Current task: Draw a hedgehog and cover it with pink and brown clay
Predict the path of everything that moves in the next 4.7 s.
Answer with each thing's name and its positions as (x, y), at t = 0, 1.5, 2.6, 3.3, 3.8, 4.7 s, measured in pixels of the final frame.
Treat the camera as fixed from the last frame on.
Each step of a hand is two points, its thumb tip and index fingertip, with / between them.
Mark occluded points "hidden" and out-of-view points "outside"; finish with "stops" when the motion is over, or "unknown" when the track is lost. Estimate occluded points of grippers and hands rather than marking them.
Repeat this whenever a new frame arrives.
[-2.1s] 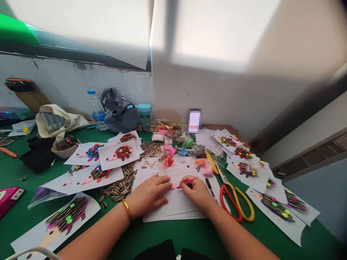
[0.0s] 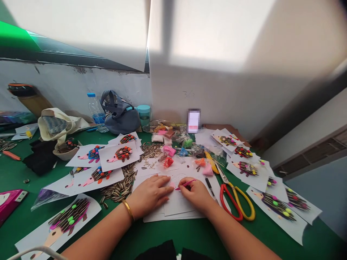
pink plastic sculpting tool: (185, 185) (181, 187) (187, 185) (190, 184) (191, 184) (193, 176)
left hand: (166, 199)/(174, 190) (163, 199)/(172, 188) (164, 195)/(171, 182) (168, 196)/(174, 185) (169, 197)/(175, 184) (167, 195)/(174, 178)
right hand: (182, 187)/(178, 190) (180, 189)/(178, 191) (183, 188)/(180, 189) (183, 187)/(180, 188) (183, 186)/(180, 187) (207, 169)/(212, 172)

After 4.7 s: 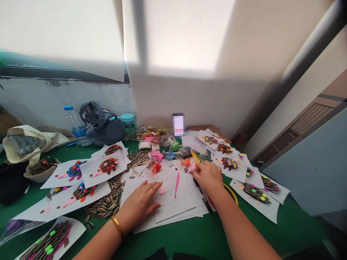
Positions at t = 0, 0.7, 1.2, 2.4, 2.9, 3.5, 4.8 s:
small bag of light pink clay: (192, 168) (167, 185) (164, 191) (166, 194) stops
left hand: (157, 202)/(163, 184) (155, 195)/(155, 179) (154, 189)/(152, 191) (157, 196)/(160, 193) (157, 195)/(160, 194) (157, 196)/(160, 196) (158, 197)/(162, 193)
right hand: (194, 170)/(199, 172) (170, 189)/(168, 181) (160, 201)/(160, 186) (165, 198)/(162, 195) (165, 195)/(163, 196) stops

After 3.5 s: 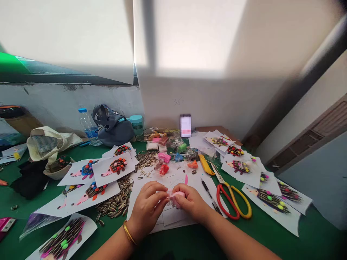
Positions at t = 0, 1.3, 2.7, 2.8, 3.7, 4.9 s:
small bag of light pink clay: (177, 196) (177, 197) (177, 194) (176, 194) (174, 196) (199, 174)
left hand: (166, 198)/(169, 197) (167, 199)/(171, 195) (163, 193)/(164, 191) (161, 192)/(164, 186) (166, 196)/(168, 194) (166, 195)/(165, 198)
right hand: (174, 197)/(174, 199) (174, 196)/(173, 198) (173, 196)/(173, 194) (172, 199)/(172, 194) (171, 203)/(171, 196) (174, 197)/(169, 190)

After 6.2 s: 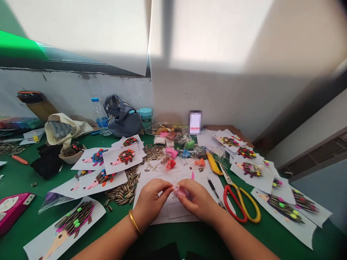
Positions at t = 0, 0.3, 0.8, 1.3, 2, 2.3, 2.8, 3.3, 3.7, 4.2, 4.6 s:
pink plastic sculpting tool: (192, 177) (192, 177) (192, 177) (192, 177) (192, 177) (192, 177) (191, 187) (187, 188) (191, 186) stops
small bag of light pink clay: (181, 191) (181, 192) (179, 194) (179, 194) (206, 173) (210, 173) (214, 174) stops
left hand: (172, 189)/(173, 190) (175, 191)/(174, 191) (176, 196)/(180, 193) (177, 198)/(182, 194) (168, 186)/(167, 187) (170, 187)/(172, 187) (171, 189)/(172, 189) (171, 191)/(172, 188) (172, 195)/(174, 192) (169, 199)/(177, 191) (169, 199)/(175, 188)
right hand: (181, 196)/(177, 190) (180, 197)/(177, 192) (175, 199)/(177, 201) (177, 197)/(182, 203) (202, 173)/(200, 173) (209, 170)/(206, 159) (194, 186)/(192, 187) (195, 184)/(193, 186) (199, 185)/(196, 186) (192, 184)/(190, 183) (187, 187)/(185, 188)

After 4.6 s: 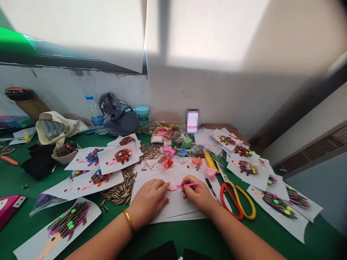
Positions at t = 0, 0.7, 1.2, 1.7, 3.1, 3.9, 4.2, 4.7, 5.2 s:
left hand: (166, 199)/(172, 188) (169, 202)/(174, 189) (169, 203)/(172, 188) (170, 204)/(174, 188) (170, 204)/(176, 189) (168, 194)/(170, 182) (171, 189)/(170, 181) (169, 193)/(172, 190) (168, 195)/(172, 191)

